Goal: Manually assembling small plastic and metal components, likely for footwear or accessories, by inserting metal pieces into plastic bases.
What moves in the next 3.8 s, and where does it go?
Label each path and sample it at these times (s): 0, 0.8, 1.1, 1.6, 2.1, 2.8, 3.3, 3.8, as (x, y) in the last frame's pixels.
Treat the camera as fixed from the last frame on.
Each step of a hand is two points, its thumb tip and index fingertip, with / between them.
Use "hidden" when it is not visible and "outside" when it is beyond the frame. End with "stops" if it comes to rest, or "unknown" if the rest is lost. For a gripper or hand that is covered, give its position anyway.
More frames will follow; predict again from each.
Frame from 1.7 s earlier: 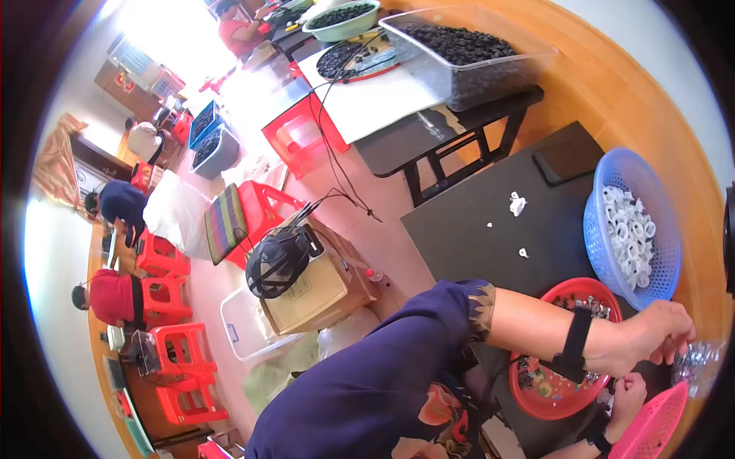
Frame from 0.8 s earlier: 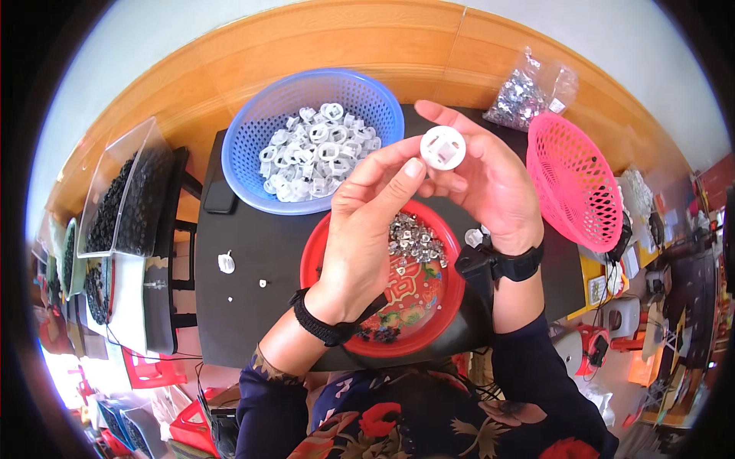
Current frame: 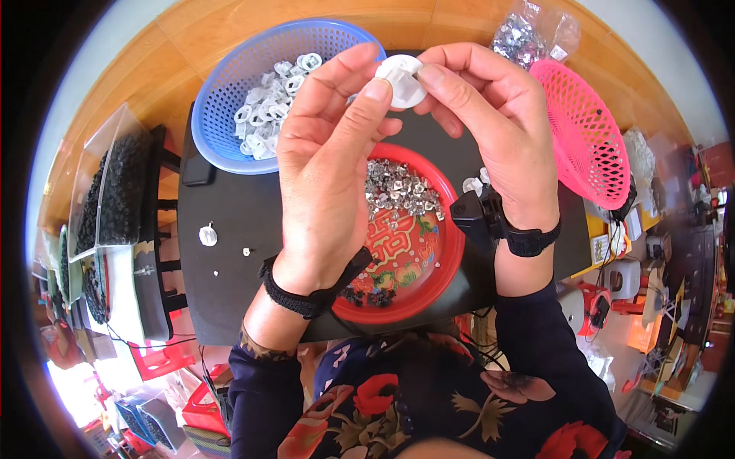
white round plastic base: (400, 81) (307, 50) (321, 65) (344, 92) (382, 116) (374, 115) (386, 99) (384, 88)
small silver metal clip: hidden hidden hidden (402, 107) (396, 86) (393, 89) (398, 87) (392, 91)
left hand: (367, 88)/(377, 55) (247, 55)/(294, 18) (236, 74)/(287, 23) (309, 81)/(328, 64) (365, 89)/(381, 81) (380, 97)/(377, 89) (348, 84)/(380, 63) (357, 94)/(370, 63)
right hand: (430, 73)/(418, 70) (387, 193)/(392, 192) (375, 216)/(381, 210) (405, 122)/(400, 112) (407, 89)/(401, 77) (411, 101)/(422, 89) (417, 94)/(428, 86) (413, 104)/(419, 92)

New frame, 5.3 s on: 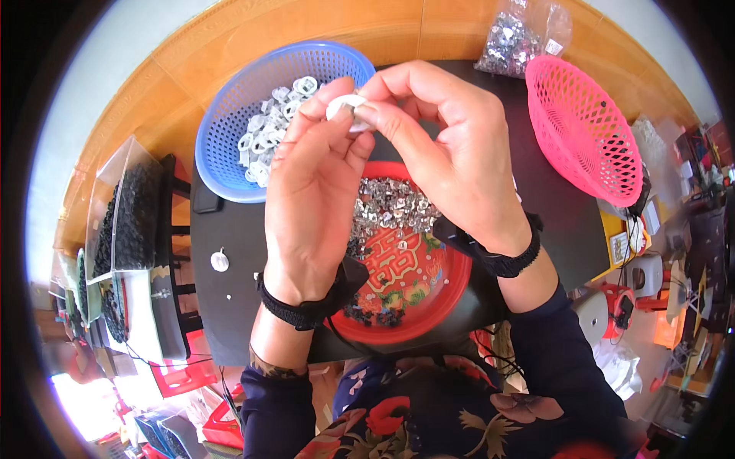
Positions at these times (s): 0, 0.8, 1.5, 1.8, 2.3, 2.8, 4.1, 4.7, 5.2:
white round plastic base: (348, 112) hidden hidden (354, 138) (375, 140) (371, 139) (356, 134) (358, 135) (357, 120)
small black plastic insert: hidden hidden hidden (400, 130) (387, 107) (375, 103) (360, 107) (363, 107) (366, 103)
left hand: (325, 115)/(336, 82) (198, 133)/(222, 97) (227, 75)/(264, 43) (321, 109)/(349, 101) (359, 111)/(379, 112) (355, 112)/(372, 110) (338, 109)/(351, 102) (342, 112)/(353, 100) (327, 109)/(358, 89)
right hand: (369, 108)/(377, 102) (363, 192)/(365, 186) (394, 265)/(397, 255) (399, 154)/(399, 131) (403, 121)/(395, 104) (388, 106)/(386, 96) (386, 111)/(382, 101) (386, 113)/(391, 103) (387, 114)/(397, 104)

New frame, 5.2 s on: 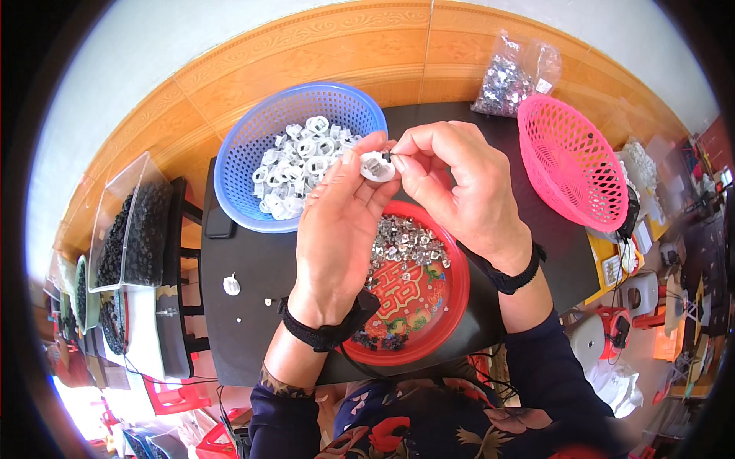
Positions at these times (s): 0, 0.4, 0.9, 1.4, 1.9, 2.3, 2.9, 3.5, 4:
white round plastic base: (377, 168) (386, 153) (385, 154) (375, 155) (380, 157) (382, 161) hidden hidden hidden
white round plastic base: (476, 234) (476, 234) (476, 234) (476, 234) (476, 234) (476, 234) (476, 234) (476, 232) (413, 179)
left hand: (353, 156)/(378, 140) (365, 160)/(380, 134) (369, 162)/(380, 137) (363, 168)/(366, 135) (372, 175)/(372, 139) (361, 162)/(370, 143) (287, 150)/(320, 130) (250, 191)/(280, 171) (351, 166)/(365, 144)
right hand: (403, 165)/(412, 157) (406, 158)/(415, 150) (401, 163)/(411, 157) (395, 171)/(407, 158) (403, 170)/(407, 159) (435, 129)/(435, 124) (503, 158)/(503, 155) (481, 233)/(475, 231) (436, 184)/(428, 161)

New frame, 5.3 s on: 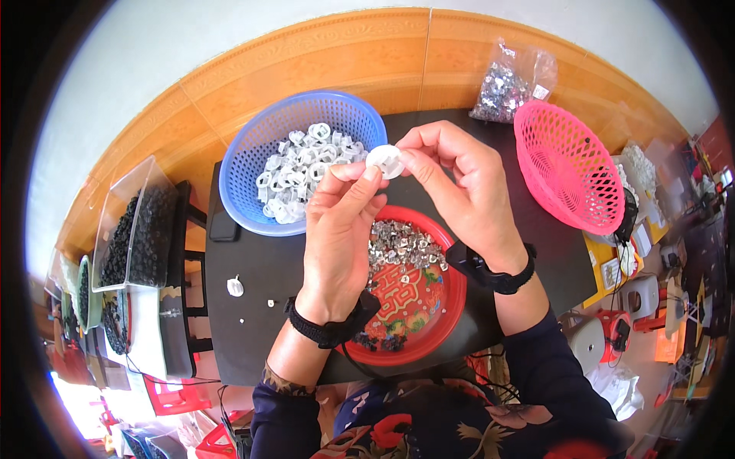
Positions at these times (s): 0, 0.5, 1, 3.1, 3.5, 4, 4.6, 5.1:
white round plastic base: (385, 162) (378, 168) (348, 161) (376, 161) (379, 160) (374, 162) (361, 163) (369, 167)
left hand: (364, 172)/(364, 168) (354, 155)/(368, 135) (319, 140)/(336, 128) (354, 165)/(370, 140) (358, 165)/(373, 140) (363, 167)/(371, 138) (352, 168)/(361, 144) (357, 168)/(364, 140)
right hand: (409, 158)/(404, 151) (404, 164)/(401, 159) (413, 276)/(412, 270) (399, 170)/(401, 166) (403, 160)/(407, 147) (391, 163)/(391, 153) (384, 170)/(386, 161) (387, 172)/(391, 161)

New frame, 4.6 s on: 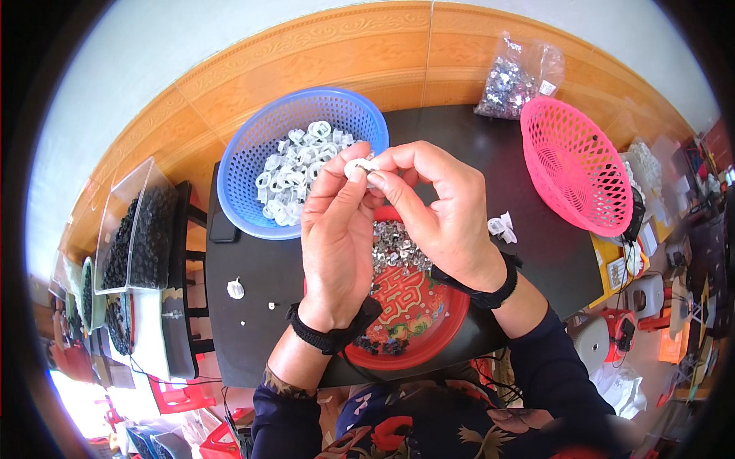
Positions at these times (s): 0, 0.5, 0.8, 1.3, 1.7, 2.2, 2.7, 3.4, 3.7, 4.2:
white round plastic base: (359, 170) (367, 171) (366, 158) (345, 158) (330, 159) (312, 160) (382, 196) (376, 191) stops
small silver metal clip: (372, 172) (369, 174) (366, 156) hidden hidden hidden hidden hidden hidden hidden
small black plastic insert: hidden hidden hidden hidden hidden hidden (394, 171) (382, 169) (377, 169) (380, 175)
left hand: (352, 174)/(361, 147) (356, 175)/(364, 143) (339, 161)/(351, 129) (248, 159)/(251, 112) (269, 158)/(278, 120) (275, 156)/(307, 131) (363, 171)/(384, 175) (363, 171)/(377, 169) (360, 170)/(374, 166) (362, 168)/(375, 174)
right hand: (385, 176)/(387, 167) (388, 179)/(392, 167) (385, 154)/(379, 147) (381, 277)/(386, 273) (375, 278)/(381, 277) (385, 277)/(392, 273) (410, 169)/(403, 161) (406, 170)/(398, 156) (403, 169)/(404, 158) (398, 179)/(399, 170)

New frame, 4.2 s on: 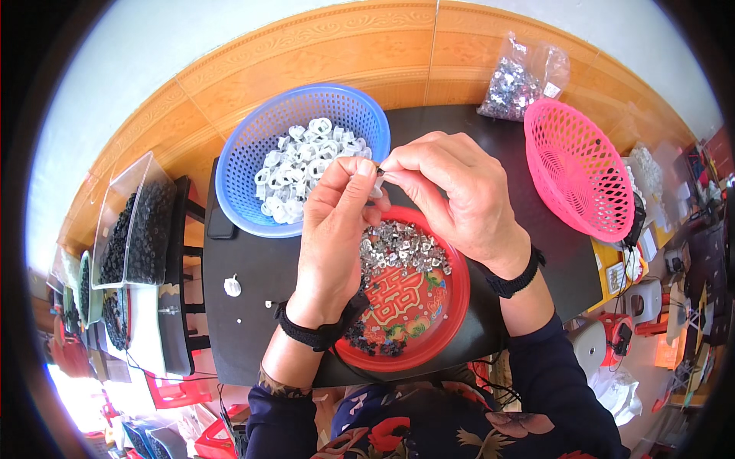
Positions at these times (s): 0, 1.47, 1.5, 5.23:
white round plastic base: (376, 186) (385, 163) (384, 163) hidden
small black plastic insert: (380, 171) (392, 154) (390, 154) hidden
left hand: (363, 164)/(375, 171) (361, 166)/(377, 138) (360, 167)/(375, 138) (425, 139)/(428, 143)
right hand: (399, 176)/(400, 167) (408, 164)/(417, 151) (409, 164)/(418, 152) (457, 132)/(455, 143)

